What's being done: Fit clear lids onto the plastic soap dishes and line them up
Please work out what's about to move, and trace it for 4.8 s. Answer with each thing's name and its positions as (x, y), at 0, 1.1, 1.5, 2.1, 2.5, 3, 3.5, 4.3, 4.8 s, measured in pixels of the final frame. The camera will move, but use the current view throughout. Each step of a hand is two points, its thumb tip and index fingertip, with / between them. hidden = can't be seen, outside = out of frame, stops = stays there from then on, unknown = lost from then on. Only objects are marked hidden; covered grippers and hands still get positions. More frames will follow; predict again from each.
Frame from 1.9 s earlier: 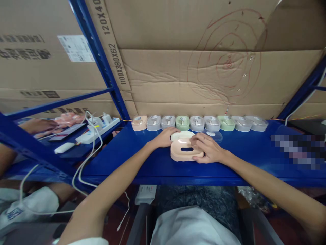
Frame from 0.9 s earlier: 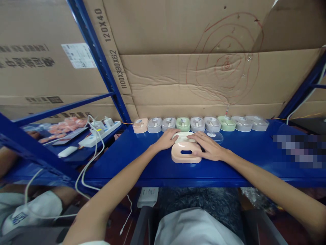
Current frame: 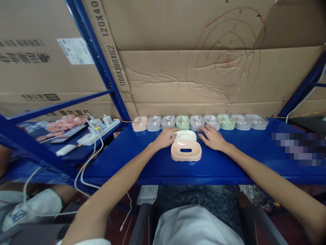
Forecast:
peach slotted soap dish top: (186, 151) (186, 151) (186, 151) (186, 151) (186, 151) (187, 150) (191, 135) (189, 138) hidden
cream soap dish base: (184, 137) (184, 137) (184, 137) (184, 137) (184, 137) (184, 137) (185, 141) (186, 147) (187, 149)
right hand: (200, 135)/(198, 132) (199, 135)/(198, 132) (199, 135)/(198, 132) (195, 142)/(190, 133) (191, 165)/(182, 146) (190, 160)/(182, 147) (195, 144)/(190, 132) (193, 147)/(185, 136) unknown

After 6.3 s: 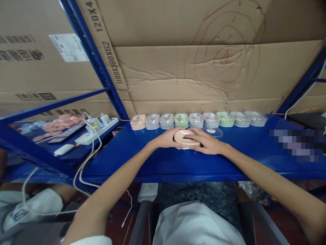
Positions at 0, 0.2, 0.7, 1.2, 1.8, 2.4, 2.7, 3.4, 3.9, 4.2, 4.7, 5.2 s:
peach slotted soap dish top: (186, 138) (187, 138) (187, 140) (186, 139) (186, 138) (191, 139) (191, 140) (191, 140) (191, 140) (191, 139) (147, 141) (125, 140)
clear lid with round sticker: (213, 133) (213, 133) (213, 133) (212, 131) (212, 124) (192, 135) (191, 136) (191, 137) (191, 137) (191, 136) (147, 138) (125, 138)
left hand: (186, 147)/(187, 131) (185, 148)/(187, 132) (185, 149)/(187, 133) (184, 148)/(185, 132) (184, 148)/(185, 131) (191, 149)/(188, 127) (191, 149)/(188, 127) (192, 149)/(190, 126) (191, 150)/(192, 128) (189, 148)/(196, 135) (150, 149)/(150, 137) (128, 145)/(128, 132)
right hand: (191, 148)/(183, 138) (191, 149)/(183, 140) (193, 144)/(186, 133) (205, 137)/(204, 130) (204, 131)/(205, 123) (191, 142)/(187, 129) (189, 144)/(185, 132) (190, 146)/(185, 132) (190, 148)/(189, 129) (191, 147)/(190, 124) (193, 135)/(190, 126) (192, 135)/(189, 128)

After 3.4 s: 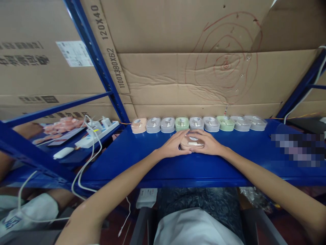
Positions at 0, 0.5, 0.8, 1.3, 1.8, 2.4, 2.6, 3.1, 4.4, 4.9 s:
peach slotted soap dish top: (192, 144) (192, 144) (193, 144) (149, 145) (127, 144) (128, 142) (128, 142) (123, 144) stops
clear lid with round sticker: (193, 142) (192, 141) (192, 141) (149, 142) (127, 141) (128, 140) (128, 140) (123, 141) stops
grey slotted soap dish top: (256, 125) (256, 125) (256, 125) (256, 125) (256, 125) (256, 125) (255, 124) (264, 116) (193, 143) (187, 143)
clear lid with round sticker: (256, 120) (256, 120) (256, 120) (256, 120) (256, 120) (256, 120) (254, 120) (265, 113) (194, 138) (213, 134)
left hand: (192, 154)/(191, 130) (192, 155)/(192, 132) (190, 152)/(197, 140) (151, 153)/(150, 141) (128, 149)/(129, 136) (130, 148)/(131, 136) (130, 147)/(132, 136) (131, 146)/(132, 135) (193, 155)/(192, 131) (186, 155)/(188, 137)
right hand: (190, 151)/(186, 136) (191, 152)/(190, 133) (192, 151)/(191, 128) (194, 139)/(191, 130) (193, 139)/(190, 132) (250, 123)/(255, 113) (251, 129)/(258, 120) (259, 119)/(272, 113) (193, 150)/(190, 134) (214, 143)/(208, 129)

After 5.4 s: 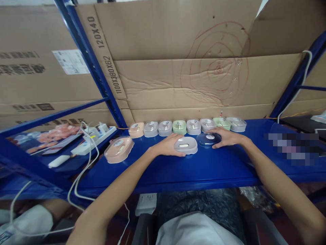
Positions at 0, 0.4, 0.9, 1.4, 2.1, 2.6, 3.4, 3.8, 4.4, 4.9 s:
grey slotted soap dish top: (185, 146) (186, 145) (185, 143) (187, 136) (185, 156) stops
cream soap dish base: hidden hidden (185, 150) (186, 147) (181, 141) stops
left hand: (185, 157)/(186, 138) (186, 157)/(188, 136) (186, 155)/(184, 132) (187, 155)/(180, 125) (177, 149)/(180, 135) (175, 149)/(180, 135) (175, 149)/(180, 136) (176, 149)/(180, 135) (176, 149)/(178, 134) (177, 149)/(179, 138)
right hand: (212, 148)/(205, 133) (189, 156)/(181, 139) (185, 150)/(180, 144) (188, 140)/(185, 135) (186, 160)/(181, 151) (186, 169)/(181, 149) (194, 138)/(199, 143) (190, 146)/(194, 143) (190, 172)/(179, 148) (189, 170)/(179, 147)

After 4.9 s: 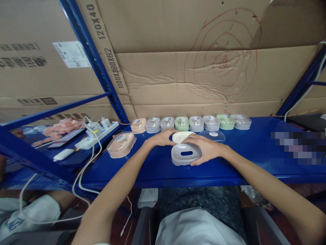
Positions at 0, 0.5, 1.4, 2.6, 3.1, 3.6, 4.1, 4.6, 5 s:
grey slotted soap dish top: (186, 154) (190, 141) (188, 140) (187, 142) (187, 142) (187, 142) (189, 143) (193, 142) (192, 142)
cream soap dish base: (183, 137) (177, 144) (186, 150) hidden hidden hidden hidden hidden hidden
clear lid with round sticker: (214, 136) (214, 136) (214, 136) (214, 136) (214, 136) (211, 134) (205, 127) (193, 135) (192, 138)
left hand: (179, 146)/(181, 134) (177, 147)/(182, 136) (181, 154)/(185, 132) (181, 155)/(181, 140) (183, 153)/(184, 138) (183, 153)/(185, 136) (186, 152)/(187, 135) (191, 151)/(188, 129) (191, 150)/(189, 129)
right hand: (191, 167)/(181, 144) (193, 151)/(186, 133) (190, 150)/(184, 133) (189, 152)/(183, 135) (194, 140)/(191, 128) (206, 144)/(200, 132) (200, 135)/(198, 122) (191, 142)/(186, 128) (189, 145)/(184, 133)

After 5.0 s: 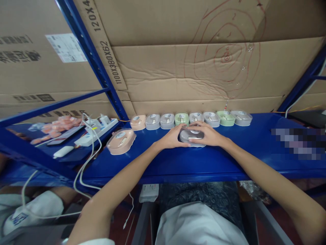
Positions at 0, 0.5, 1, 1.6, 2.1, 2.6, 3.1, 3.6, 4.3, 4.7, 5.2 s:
grey slotted soap dish top: (193, 139) (192, 139) (192, 139) (192, 139) (192, 139) (193, 139) (194, 139) (177, 138) (145, 139) (143, 139) (143, 138)
clear lid with round sticker: (192, 133) (192, 134) (192, 134) (192, 134) (192, 135) (193, 136) (193, 136) (177, 135) (146, 135) stops
left hand: (191, 147)/(189, 126) (191, 146)/(189, 128) (191, 146)/(190, 128) (191, 146)/(189, 128) (191, 146)/(192, 127) (192, 146)/(192, 127) (192, 145)/(194, 129) (176, 144)/(174, 134) (151, 140)/(143, 135) (148, 140)/(139, 134) (147, 140)/(138, 134)
right hand: (189, 141)/(184, 129) (189, 142)/(184, 131) (189, 142)/(184, 131) (189, 143)/(184, 131) (188, 143)/(184, 131) (193, 131)/(188, 128) (197, 122)/(192, 127) (200, 118)/(192, 128) (200, 119)/(191, 130) stops

